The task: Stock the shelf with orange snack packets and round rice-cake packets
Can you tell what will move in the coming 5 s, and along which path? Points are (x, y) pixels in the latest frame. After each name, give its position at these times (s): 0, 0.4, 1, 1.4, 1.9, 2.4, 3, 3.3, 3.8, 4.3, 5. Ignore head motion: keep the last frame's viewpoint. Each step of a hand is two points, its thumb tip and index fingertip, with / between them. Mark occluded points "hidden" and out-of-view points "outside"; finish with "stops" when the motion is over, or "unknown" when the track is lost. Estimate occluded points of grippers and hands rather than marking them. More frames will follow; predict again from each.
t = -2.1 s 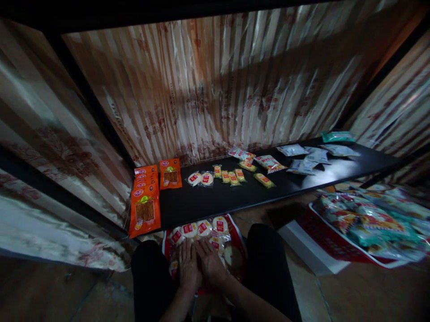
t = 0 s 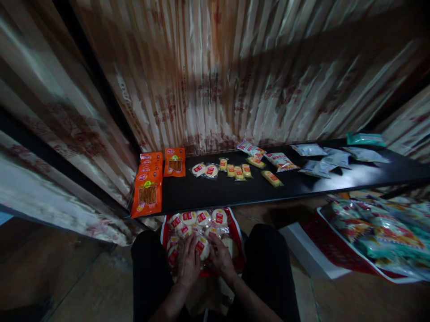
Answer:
orange snack packet: (175, 163) (175, 163) (175, 163) (175, 161) (177, 162) (176, 157) (165, 160) (153, 177) (148, 192) stops
left hand: (194, 250)/(196, 236) (187, 224)/(191, 212) (181, 185)/(180, 175) (183, 183)/(181, 176) (186, 182)/(182, 176) (181, 178)/(180, 171) (156, 172)/(156, 164) (156, 176)/(153, 167) (153, 179)/(150, 173) (154, 182)/(149, 175) (155, 174)/(150, 168)
right hand: (212, 245)/(208, 234) (206, 231)/(201, 223) (188, 180)/(185, 172) (186, 168)/(185, 161) (182, 161)/(183, 161) (182, 155)/(182, 156) (171, 160)/(173, 160) (158, 176)/(158, 177) (156, 188)/(155, 189) (159, 194)/(159, 187) (162, 168)/(163, 169)

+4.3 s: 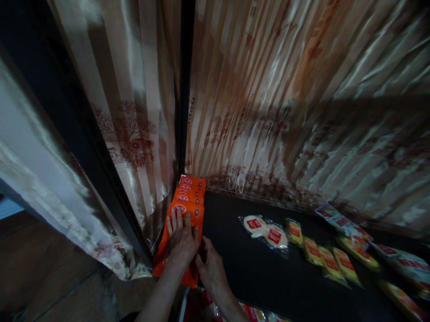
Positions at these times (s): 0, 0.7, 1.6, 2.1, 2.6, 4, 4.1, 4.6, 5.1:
left hand: (193, 227)/(188, 212) (198, 215)/(192, 202) (199, 212)/(194, 203) (199, 210)/(194, 202) (198, 212)/(194, 201) (198, 212)/(194, 200) (197, 213)/(193, 201) (189, 215)/(185, 204) (191, 218)/(186, 206)
right hand: (198, 253)/(198, 236) (207, 207)/(205, 207) (198, 200)/(199, 204) unknown

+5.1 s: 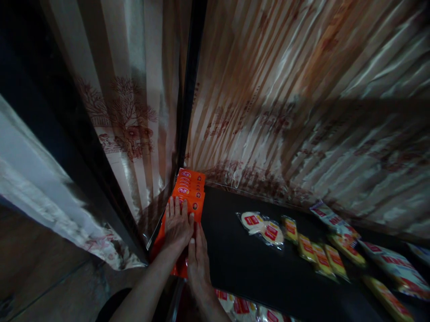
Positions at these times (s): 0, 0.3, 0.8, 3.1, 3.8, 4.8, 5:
orange snack packet: (177, 233) (178, 232) (177, 233) (185, 221) stops
left hand: (190, 213)/(185, 201) (190, 212)/(185, 201) (190, 212)/(185, 200) (186, 182)/(185, 175) (184, 183)/(185, 177) stops
right hand: (193, 238)/(196, 224) (193, 246)/(200, 231) (191, 253)/(196, 235) unknown

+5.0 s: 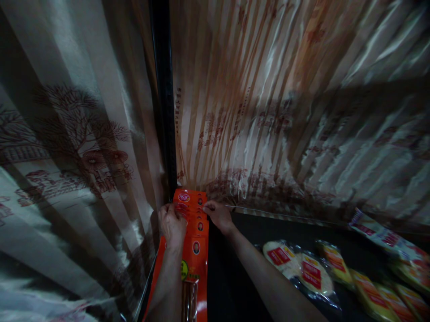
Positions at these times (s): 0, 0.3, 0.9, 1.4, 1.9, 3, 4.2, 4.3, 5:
left hand: (174, 213)/(176, 204) (172, 213)/(173, 202) (174, 214)/(174, 208) (176, 214)/(177, 208) (177, 211)/(177, 213) (172, 212)/(174, 210) (175, 220)/(176, 214) stops
right hand: (204, 208)/(203, 209) (203, 208)/(204, 211) (203, 204)/(203, 207) (204, 212)/(204, 212) (205, 212)/(204, 206) (202, 208)/(202, 212) (207, 218)/(206, 216) (207, 221)/(206, 222) (207, 218)/(205, 216)

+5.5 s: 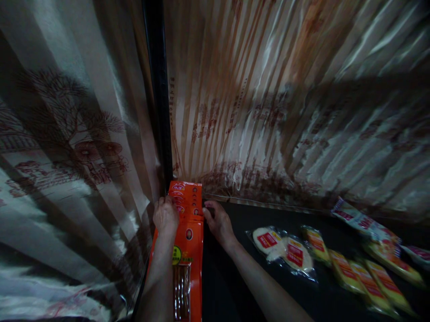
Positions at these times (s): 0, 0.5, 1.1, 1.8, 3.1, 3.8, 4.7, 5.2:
left hand: (172, 204)/(172, 201) (180, 222)/(181, 211) (183, 232)/(177, 221) (180, 228)/(178, 219) (179, 228)/(177, 219) stops
right hand: (205, 209)/(203, 207) (204, 224)/(200, 218) (203, 220)/(200, 223) (199, 217)/(203, 224) (200, 216)/(201, 222) (202, 225)/(199, 222) (199, 226)/(199, 230) (201, 224)/(202, 229)

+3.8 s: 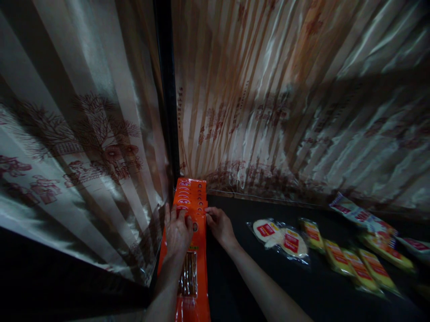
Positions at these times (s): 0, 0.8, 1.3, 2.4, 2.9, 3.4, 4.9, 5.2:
left hand: (186, 217)/(186, 212) (184, 216)/(186, 211) (184, 217)/(185, 211) (186, 223)/(180, 211) (185, 222)/(180, 210) (184, 222)/(180, 210) (198, 233)/(192, 216) (197, 233)/(190, 216)
right hand: (207, 216)/(204, 213) (204, 217)/(204, 220) (206, 215)/(207, 219) (199, 217)/(200, 224) (202, 211)/(205, 223) (206, 214)/(205, 216) (209, 212)/(205, 212) (218, 240)/(219, 229)

